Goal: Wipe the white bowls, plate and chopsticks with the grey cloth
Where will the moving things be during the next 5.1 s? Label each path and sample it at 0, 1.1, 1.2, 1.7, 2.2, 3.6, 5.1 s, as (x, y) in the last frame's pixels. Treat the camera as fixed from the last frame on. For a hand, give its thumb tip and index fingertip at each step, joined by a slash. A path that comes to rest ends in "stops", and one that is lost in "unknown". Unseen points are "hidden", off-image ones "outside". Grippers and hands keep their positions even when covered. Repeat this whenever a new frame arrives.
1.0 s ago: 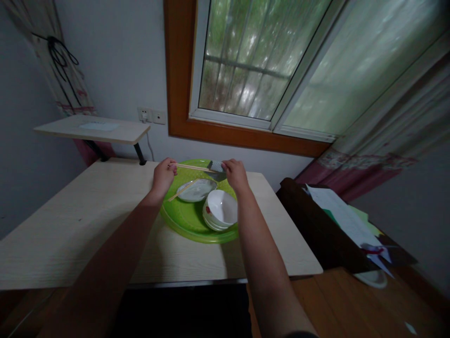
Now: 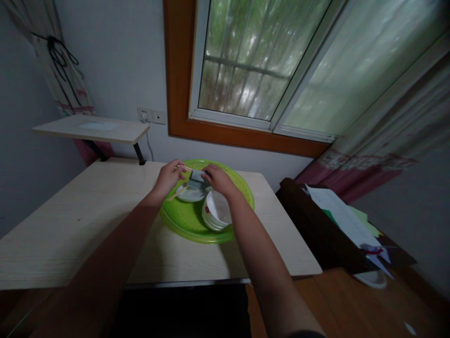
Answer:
left hand: (183, 168)/(185, 168) (174, 163)/(175, 163) (174, 163)/(175, 163) (190, 172)/(190, 171) (182, 165)/(183, 164) (195, 174)/(197, 167) (193, 171)/(195, 170)
right hand: (203, 175)/(201, 174) (210, 174)/(207, 172) (211, 174)/(208, 171) (201, 177)/(198, 175) (203, 177)/(205, 173) (210, 166)/(208, 168) (213, 162)/(213, 165)

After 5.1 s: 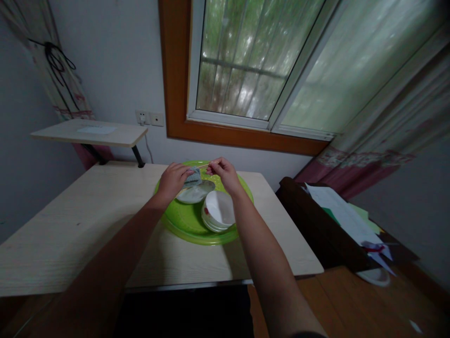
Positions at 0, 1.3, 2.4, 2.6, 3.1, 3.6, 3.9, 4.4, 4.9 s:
grey cloth: (193, 177) (194, 177) (194, 178) (192, 179) (194, 179) (193, 177) (194, 179) (199, 167) (203, 171)
pair of wooden chopsticks: (200, 167) (213, 164) (217, 164) (213, 164) (202, 167) (211, 164) (202, 167) (216, 159) (215, 161)
left hand: (192, 172)/(195, 171) (192, 173)/(193, 172) (193, 174)/(193, 173) (192, 174)/(193, 173) (194, 174)/(194, 173) (193, 173)/(193, 172) (194, 174)/(194, 172) (189, 168)/(186, 160) (190, 169)/(191, 167)
right hand: (212, 163)/(212, 166) (234, 154)/(231, 160) (244, 152)/(239, 160) (238, 152)/(234, 160) (218, 159)/(215, 165) (232, 153)/(228, 161) (218, 158)/(215, 164) (239, 154)/(236, 159) (235, 154)/(233, 160)

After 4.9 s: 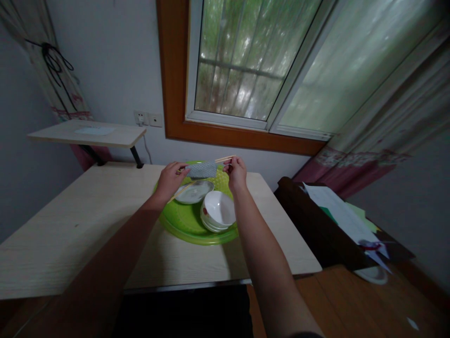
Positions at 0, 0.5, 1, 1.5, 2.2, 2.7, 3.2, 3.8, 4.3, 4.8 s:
grey cloth: (202, 171) (200, 171) (195, 176) (199, 176) (203, 176) (206, 173) (202, 170) (214, 168) (215, 170) (200, 180)
pair of wooden chopsticks: (213, 161) (209, 162) (196, 171) (196, 170) (197, 169) (197, 168) (195, 166) (196, 174) (201, 178) (198, 174)
left hand: (189, 170)/(190, 168) (187, 170)/(188, 169) (190, 173)/(192, 171) (190, 171)/(190, 171) (185, 169)/(186, 172) (181, 169)/(183, 171) (180, 167)/(180, 169) (183, 171)/(185, 173) stops
right hand: (234, 155)/(231, 160) (235, 156)/(233, 156) (197, 176)/(196, 171) (202, 173)/(201, 171) (206, 172)/(204, 170) (210, 168)/(209, 163) (201, 177)/(204, 167) (222, 159)/(220, 159) (225, 161)/(224, 161) (203, 171)/(204, 172)

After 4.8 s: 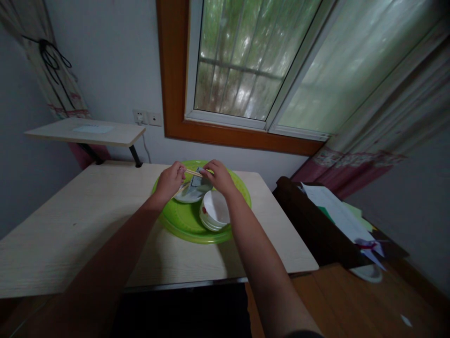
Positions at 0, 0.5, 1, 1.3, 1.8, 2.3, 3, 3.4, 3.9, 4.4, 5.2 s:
grey cloth: (199, 179) (193, 179) (192, 179) (191, 179) (195, 179) (190, 179) (191, 181) (191, 181) (205, 176) (202, 172) (198, 182)
pair of wooden chopsticks: (197, 174) (192, 174) (190, 173) (189, 170) (191, 169) (189, 170) (190, 170) (189, 169) (184, 165) (184, 170) (185, 169)
left hand: (184, 169)/(185, 172) (182, 169)/(184, 172) (187, 171)/(187, 174) (178, 164)/(179, 167) (177, 164)/(178, 167) (180, 166)/(181, 168) (180, 166)/(181, 168) (176, 164)/(178, 166) (157, 160)/(158, 162) (165, 162)/(166, 163) (173, 163)/(168, 159)
right hand: (202, 171)/(203, 171) (197, 174)/(197, 173) (192, 176)/(190, 172) (197, 175)/(195, 169) (201, 176)/(198, 168) (197, 177)/(194, 169) (201, 178)/(197, 170) (200, 178)/(197, 171) (216, 172)/(215, 166) (204, 171)/(205, 166) (200, 179)/(198, 178)

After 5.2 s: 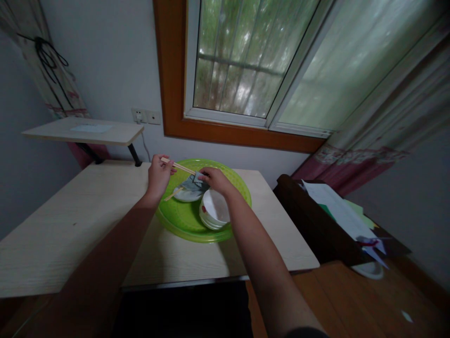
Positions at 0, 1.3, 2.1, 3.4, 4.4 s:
left hand: (172, 161)/(167, 158) (162, 159)/(156, 156) (170, 162)/(167, 160) (178, 164)/(178, 167) (178, 163)/(178, 166)

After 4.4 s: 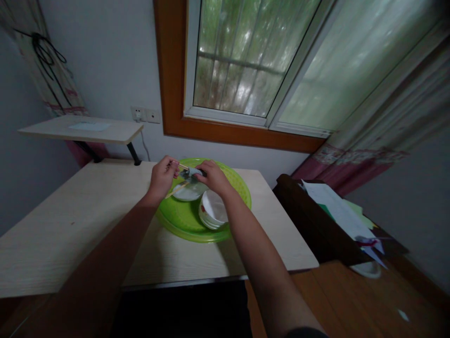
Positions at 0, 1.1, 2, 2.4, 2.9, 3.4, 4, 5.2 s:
grey cloth: (192, 175) (195, 174) (193, 175) (202, 172) (216, 163) (192, 178) stops
left hand: (178, 162)/(178, 166) (169, 158)/(171, 163) (182, 167)/(184, 171) (157, 159)/(160, 162) (158, 159)/(159, 161) (174, 160)/(174, 162) (187, 167)/(184, 169) (168, 157)/(168, 161)
right hand: (196, 175)/(194, 172) (199, 174)/(197, 171) (198, 175)/(196, 173) (205, 172)/(204, 169) (219, 162)/(219, 161) (194, 174)/(193, 174) (195, 174)/(193, 171) (198, 178)/(197, 172)

